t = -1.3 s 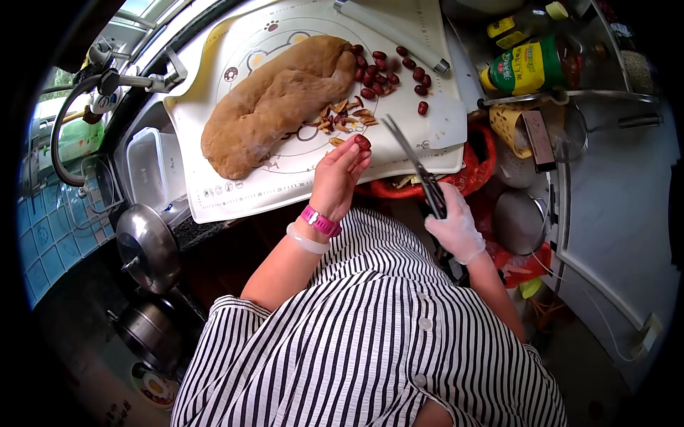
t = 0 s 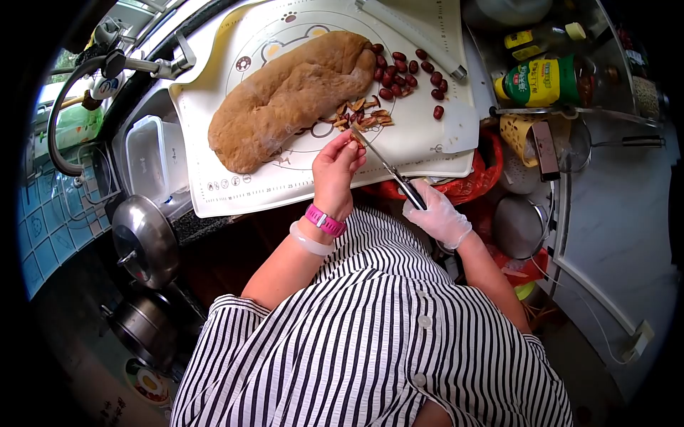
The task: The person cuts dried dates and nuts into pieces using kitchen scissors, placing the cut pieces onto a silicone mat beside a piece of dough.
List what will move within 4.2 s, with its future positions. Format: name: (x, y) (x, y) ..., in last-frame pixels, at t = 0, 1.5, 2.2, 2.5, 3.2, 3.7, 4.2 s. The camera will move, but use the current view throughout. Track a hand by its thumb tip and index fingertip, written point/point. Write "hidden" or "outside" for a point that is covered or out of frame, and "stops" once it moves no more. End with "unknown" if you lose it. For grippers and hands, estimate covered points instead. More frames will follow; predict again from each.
black-handled kitchen scissors: (393, 174) (385, 179) (388, 175) (390, 175) (412, 204) (428, 220) (435, 223)
dried red date: (356, 138) (352, 142) (348, 139) (347, 137) (383, 176) (400, 195) (365, 134)
left hand: (354, 144)/(353, 134) (348, 147)/(341, 140) (346, 144)/(339, 136) (347, 145)/(339, 138) (384, 179)/(374, 176) (404, 196)/(395, 193) (361, 147)/(364, 134)
right hand: (410, 206)/(415, 180) (401, 219)/(393, 208) (406, 214)/(400, 202) (407, 210)/(414, 177) (427, 241)/(438, 211) (443, 252)/(450, 225) (445, 254)/(451, 230)

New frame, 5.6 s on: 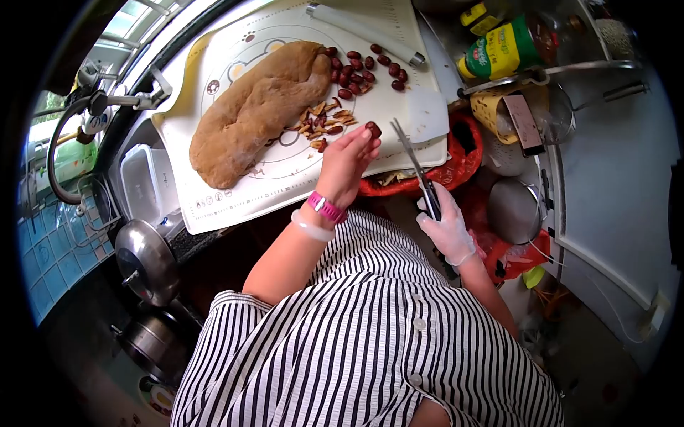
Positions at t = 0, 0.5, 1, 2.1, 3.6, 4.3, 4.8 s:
black-handled kitchen scissors: (420, 173) (363, 171) (357, 173) (353, 176) (346, 173) (352, 170) (359, 171)
dried red date: (373, 130) (324, 141) (319, 143) (317, 143) stops
left hand: (366, 132)/(372, 127) (317, 146)/(325, 140) (312, 150)/(319, 145) (311, 150)/(309, 140) (306, 148)/(292, 149) stops
right hand: (423, 217)/(432, 186) (385, 205)/(387, 170) (382, 201)/(385, 181) (371, 215)/(367, 202) (368, 213)/(357, 201) (377, 205)/(370, 195) (379, 204)/(381, 176)

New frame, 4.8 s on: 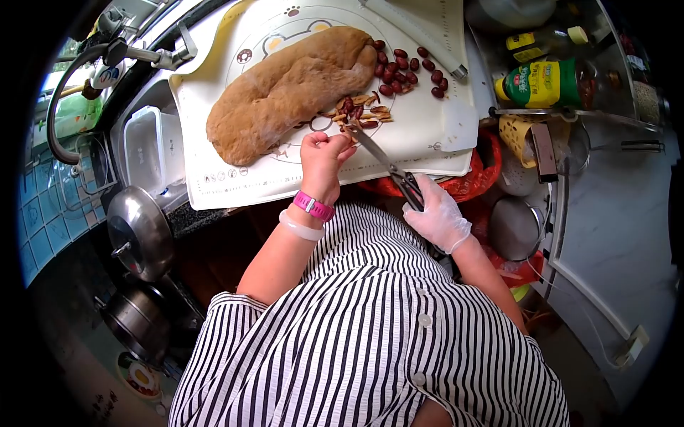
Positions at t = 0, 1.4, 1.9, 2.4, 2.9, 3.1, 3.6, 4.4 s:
black-handled kitchen scissors: (393, 171) (430, 222) (436, 221) (421, 182) (398, 178) (394, 177) (384, 171) (385, 170)
dried red date: (386, 90) (386, 90) (387, 91) (382, 140) (358, 143) (353, 139) (349, 137) (352, 132)
left hand: (347, 135)/(327, 134) (354, 132)/(353, 120) (391, 98)/(387, 85) (377, 137)/(388, 141) (360, 152)/(368, 149) (354, 148)/(361, 148) (341, 139)/(349, 143) (346, 138)/(345, 130)
right hand: (409, 207)/(413, 179) (440, 252)/(449, 228) (441, 251)/(446, 230) (428, 221)/(438, 192) (416, 214)/(424, 181) (410, 210)/(417, 185) (402, 204)/(410, 191) (400, 209)/(399, 195)

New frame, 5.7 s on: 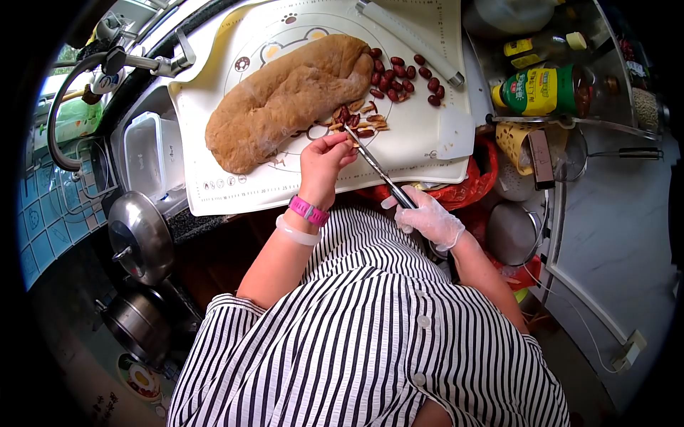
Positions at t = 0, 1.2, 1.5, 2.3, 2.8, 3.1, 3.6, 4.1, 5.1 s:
black-handled kitchen scissors: (385, 176) (424, 224) (429, 229) (434, 224) (443, 226) (447, 217) (447, 206) (407, 180) (392, 180)
dried red date: (352, 138) (386, 188) (396, 195) hidden hidden hidden hidden hidden hidden
dried red date: hidden hidden hidden (390, 84) (390, 84) (388, 83) (400, 106) (371, 138) (358, 146)
left hand: (347, 141)/(347, 136) (392, 193)/(380, 184) (405, 202)/(394, 192) (392, 200)/(412, 193) (388, 141)/(398, 125) (374, 95)/(379, 82) (399, 113)/(391, 111) (372, 150)/(377, 150) (356, 150)/(357, 145)
right hand: (400, 217)/(390, 208) (436, 256)/(443, 235) (437, 259)/(445, 241) (445, 252)/(455, 231) (453, 257)/(463, 232) (452, 253)/(459, 231) (446, 243)/(455, 220) (417, 215)/(427, 182) (409, 211)/(417, 197)

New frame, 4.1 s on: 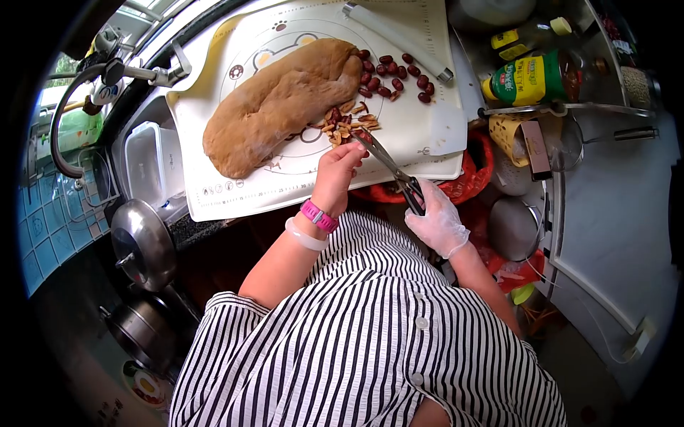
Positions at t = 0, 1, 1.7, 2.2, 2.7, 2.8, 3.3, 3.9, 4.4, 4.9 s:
black-handled kitchen scissors: (400, 176) (386, 178) (383, 178) (379, 179) (381, 176) (381, 176) (383, 176) (381, 175) (384, 176) (387, 178)
dried red date: (361, 137) (349, 145) stops
left hand: (363, 148)/(368, 148) (348, 149)/(349, 145) (343, 147)/(341, 137) (342, 146)/(341, 138) (342, 144)/(340, 137) (341, 145)/(336, 136) (343, 146)/(328, 138) (342, 145)/(327, 141) (345, 143)/(329, 140) (350, 148)/(332, 146)
right hand: (411, 211)/(420, 177) (404, 207)/(411, 194) (396, 213)/(396, 201) (393, 216)/(388, 204) (398, 210)/(395, 206) (397, 209)/(395, 207) (398, 216)/(389, 204) (396, 213)/(390, 207) (396, 210)/(390, 206) (403, 214)/(413, 188)

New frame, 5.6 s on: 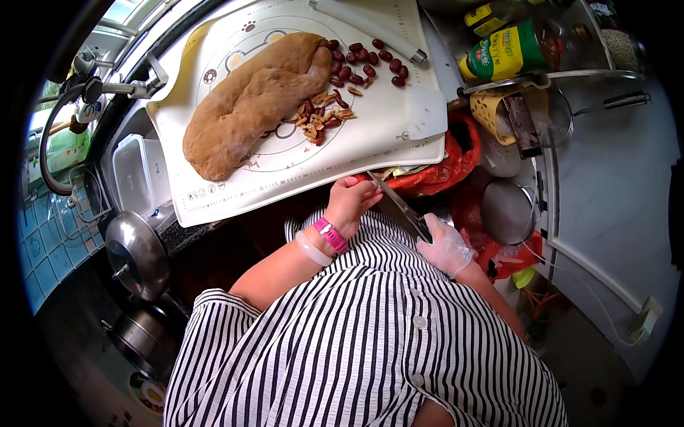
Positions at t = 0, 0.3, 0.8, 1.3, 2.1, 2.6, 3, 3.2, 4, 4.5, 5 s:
black-handled kitchen scissors: (406, 208) (416, 218) (422, 206) (384, 161) (364, 159) (365, 161) (365, 161) (364, 161) (364, 158) stops
dried red date: (370, 181) (352, 152) hidden hidden hidden hidden hidden hidden hidden hidden hidden
dried red date: (356, 79) (356, 79) (357, 79) (347, 129) (324, 128) (325, 123) (322, 127) stops
left hand: (373, 184)/(362, 181) (348, 153)/(353, 146) (351, 79)/(356, 70) (343, 129)/(350, 127) (321, 133)/(324, 130) stops
right hand: (421, 241)/(428, 217) (425, 247)/(433, 229) (429, 237)/(436, 226) (393, 196)/(401, 169) (376, 190)/(379, 175) (377, 198)/(377, 179) (380, 197)/(385, 167) (379, 194)/(387, 166) (379, 194)/(378, 174) (378, 193)/(369, 181) (380, 188)/(374, 179)

